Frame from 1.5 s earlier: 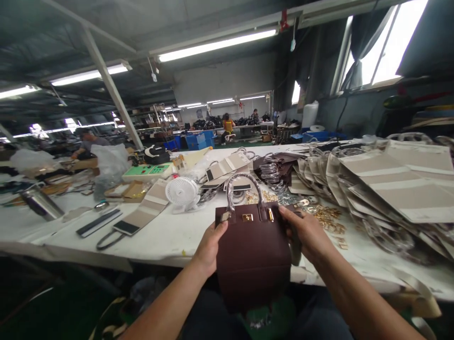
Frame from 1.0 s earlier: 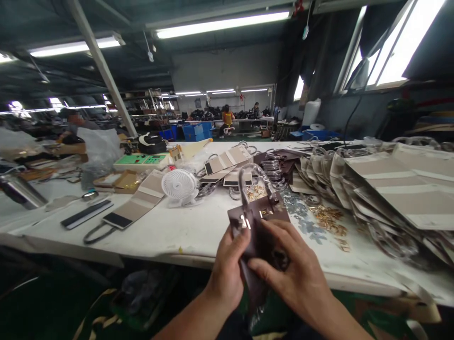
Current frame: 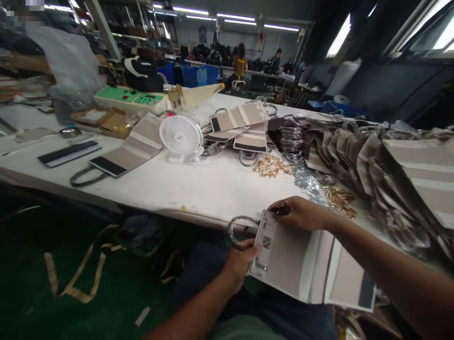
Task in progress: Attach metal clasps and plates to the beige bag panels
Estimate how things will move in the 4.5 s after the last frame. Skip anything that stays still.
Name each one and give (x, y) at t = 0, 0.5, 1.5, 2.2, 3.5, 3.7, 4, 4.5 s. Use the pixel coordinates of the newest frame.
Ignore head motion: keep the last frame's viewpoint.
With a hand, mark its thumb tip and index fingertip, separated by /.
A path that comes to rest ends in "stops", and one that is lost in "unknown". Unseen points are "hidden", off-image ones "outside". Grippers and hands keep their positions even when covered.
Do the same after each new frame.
beige and burgundy bag panel with handles: (312, 264) (310, 256) (310, 248) (321, 263) (317, 255) (307, 261) (307, 255) (303, 254)
slim metal hand tool: (279, 209) (276, 211) (267, 216) (281, 219) hidden hidden hidden (321, 236)
small silver backing plate: hidden hidden hidden hidden hidden hidden (314, 200) (288, 209)
left hand: (265, 247)/(266, 245) (263, 235)/(261, 241) (264, 232)/(262, 241) (265, 237)/(263, 241) (263, 230)/(268, 213) (262, 231)/(267, 213) (261, 232)/(265, 211) (265, 237)/(266, 213)

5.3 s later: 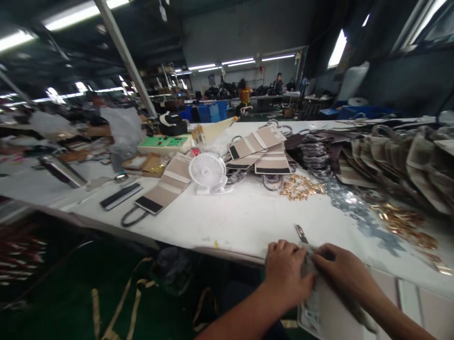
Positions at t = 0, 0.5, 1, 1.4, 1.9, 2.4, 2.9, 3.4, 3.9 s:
beige and burgundy bag panel with handles: (379, 307) (386, 319) (390, 313) (390, 312) (390, 310) (393, 313) (392, 314) (387, 313) (392, 314)
slim metal hand tool: (351, 304) (353, 297) (358, 293) (361, 294) (361, 292) (365, 291) (361, 290) (341, 244) (343, 244)
left hand: (319, 276)/(311, 252) (310, 252)/(314, 251) (312, 248)/(312, 247) (310, 246)/(308, 246) (308, 245)/(306, 245) (309, 245)/(306, 246) (309, 245)/(307, 246) (309, 246)/(307, 246) (310, 240)/(304, 237)
right hand: (315, 254)/(315, 260) (318, 251)/(313, 256) (325, 254)/(323, 258) (323, 253)/(322, 256) (324, 252)/(320, 254) (327, 258)/(317, 252) (324, 249)/(320, 248) (358, 220)/(363, 244) (328, 230)/(336, 254)

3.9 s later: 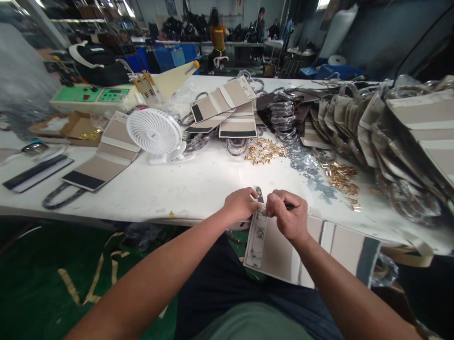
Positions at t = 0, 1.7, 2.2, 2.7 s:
slim metal hand tool: (282, 207) (249, 186) (241, 190) (255, 193)
right hand: (271, 195)/(277, 216) (233, 187)/(247, 199) (226, 193)/(243, 203) (249, 180)/(264, 196)

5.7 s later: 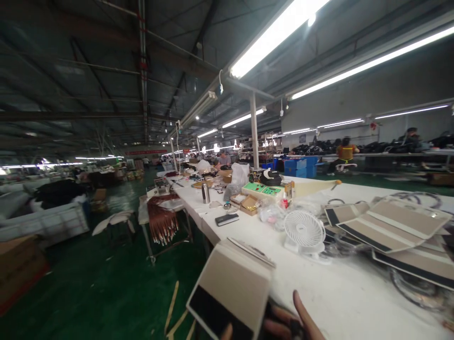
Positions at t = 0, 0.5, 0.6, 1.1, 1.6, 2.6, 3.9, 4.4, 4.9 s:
beige bag panel with black strip and handles: (234, 288) (294, 337) outside outside outside outside outside outside outside

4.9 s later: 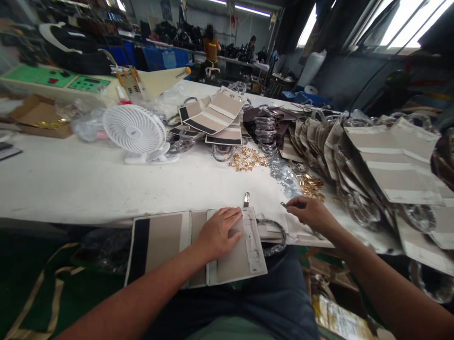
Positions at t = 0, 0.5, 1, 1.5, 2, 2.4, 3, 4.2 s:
beige bag panel with black strip and handles: (197, 247) (197, 251) (197, 250) (198, 249) (201, 244) (203, 251) (202, 258) (205, 250)
slim metal hand tool: hidden hidden hidden (265, 206) (253, 202) (261, 199) (248, 201) (258, 203)
small silver backing plate: (284, 205) (245, 215) (246, 213) (246, 214) (247, 214) (245, 214) (244, 216) hidden
left hand: (239, 233)/(244, 215) (240, 226)/(245, 214) (243, 218)/(246, 217) (242, 216)/(245, 217) (244, 217)/(244, 213) (240, 212)/(235, 213) (240, 214)/(233, 216) (253, 296)/(256, 249)
right hand: (287, 208)/(285, 210) (251, 216)/(247, 217) (252, 210)/(249, 211) (264, 183)/(266, 198) (267, 184)/(271, 201) (251, 189)/(258, 207) (238, 193)/(252, 211) (246, 192)/(254, 209)

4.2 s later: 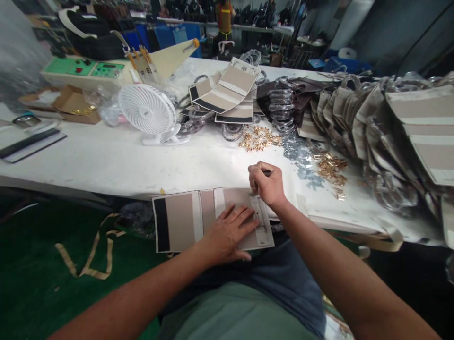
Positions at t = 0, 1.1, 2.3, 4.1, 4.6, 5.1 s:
beige bag panel with black strip and handles: (211, 220) (208, 217) (207, 219) hidden hidden (202, 204)
slim metal hand tool: (261, 177) (271, 210) (268, 207) hidden hidden hidden
left hand: (254, 262)/(259, 223) (256, 252)/(260, 219) (250, 250)/(259, 218) unknown
right hand: (249, 166)/(257, 183) (264, 215)/(263, 216) (262, 213)/(263, 215) (298, 152)/(296, 153) (284, 150)/(283, 150) (284, 150)/(283, 150)

